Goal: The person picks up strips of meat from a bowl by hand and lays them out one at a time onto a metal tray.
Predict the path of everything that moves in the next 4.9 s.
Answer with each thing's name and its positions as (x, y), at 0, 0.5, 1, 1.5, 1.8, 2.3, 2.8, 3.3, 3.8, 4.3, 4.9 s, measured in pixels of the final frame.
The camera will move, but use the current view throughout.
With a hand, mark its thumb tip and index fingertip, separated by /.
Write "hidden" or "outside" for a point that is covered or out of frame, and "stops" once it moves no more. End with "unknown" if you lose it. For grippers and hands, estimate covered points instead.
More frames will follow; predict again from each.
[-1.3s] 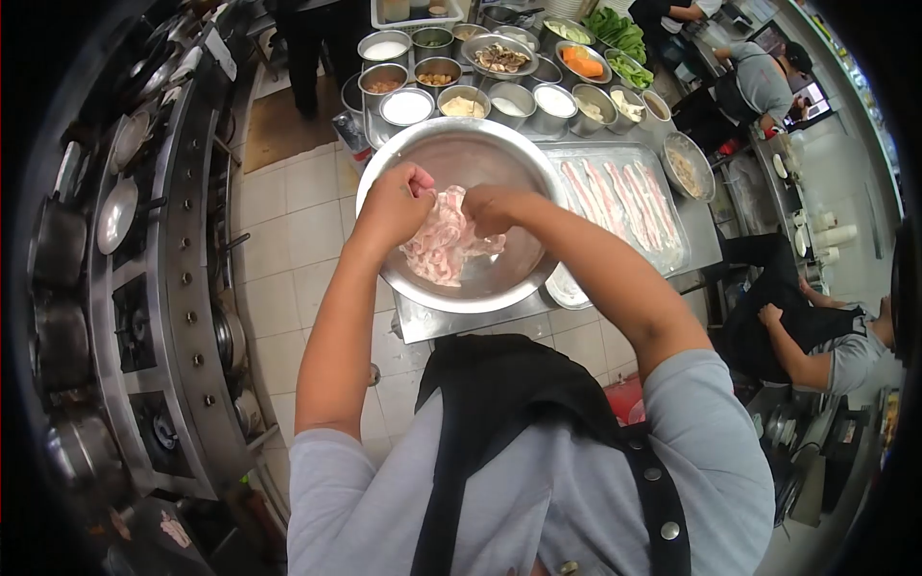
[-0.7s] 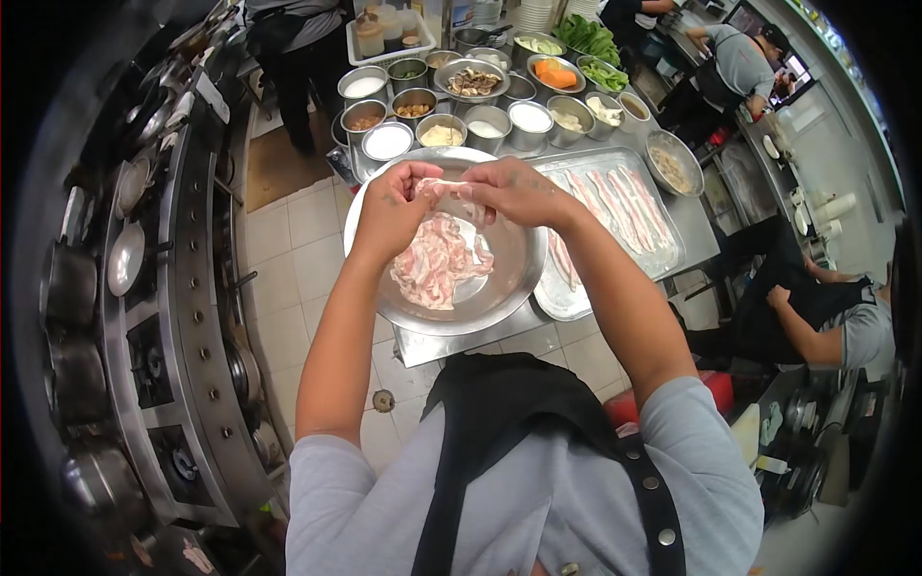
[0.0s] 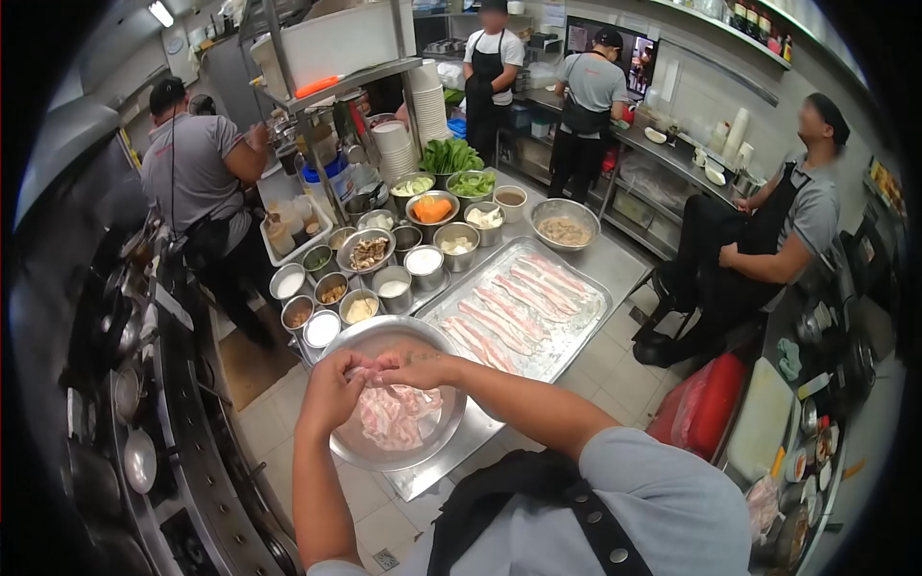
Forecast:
raw pink meat strip: (366, 373) (357, 369) (454, 286) (542, 281) (552, 276) (551, 282) (562, 278) (548, 269) stops
raw pink meat strip: hidden hidden hidden hidden hidden hidden hidden hidden (388, 394) (365, 411) (362, 400)
left hand: (366, 368)/(367, 363) (345, 341)/(345, 338) (474, 236)/(467, 233) (555, 240)/(552, 239) (548, 242)/(545, 240) (536, 254)/(534, 250) (570, 273)/(559, 262) (552, 277)/(537, 263) (395, 382)/(381, 382) (367, 411)/(351, 402) (359, 403)/(348, 397)
right hand: (375, 380)/(377, 380) (393, 383)/(391, 380) (517, 291)/(512, 290) (577, 286)/(574, 287) (585, 281)/(582, 282) (587, 282)/(582, 280) (603, 288)/(601, 287) (591, 286)/(589, 282) (449, 339)/(444, 336) (383, 386)/(385, 385) (377, 366)/(377, 365)

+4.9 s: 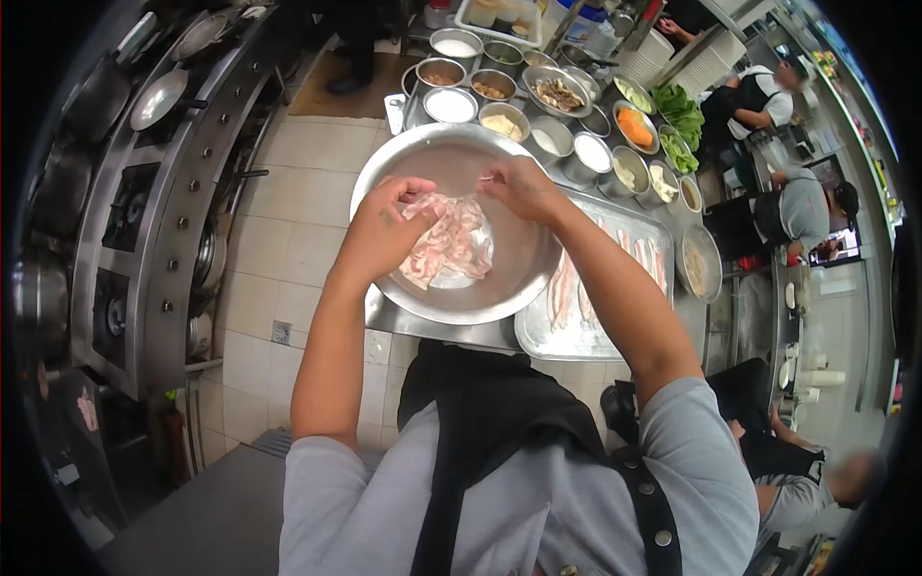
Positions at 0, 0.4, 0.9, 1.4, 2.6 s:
raw pink meat strip: (436, 204) (444, 224) (468, 214) (532, 226) (668, 316)
left hand: (439, 207)/(431, 188) (449, 212)/(440, 198) (465, 228)/(470, 204) (525, 231)/(511, 219) (681, 302)/(671, 300)
right hand: (483, 189)/(482, 187) (491, 277)/(487, 273) (478, 211)/(480, 217) (542, 233)/(546, 231) (660, 337)/(660, 335)

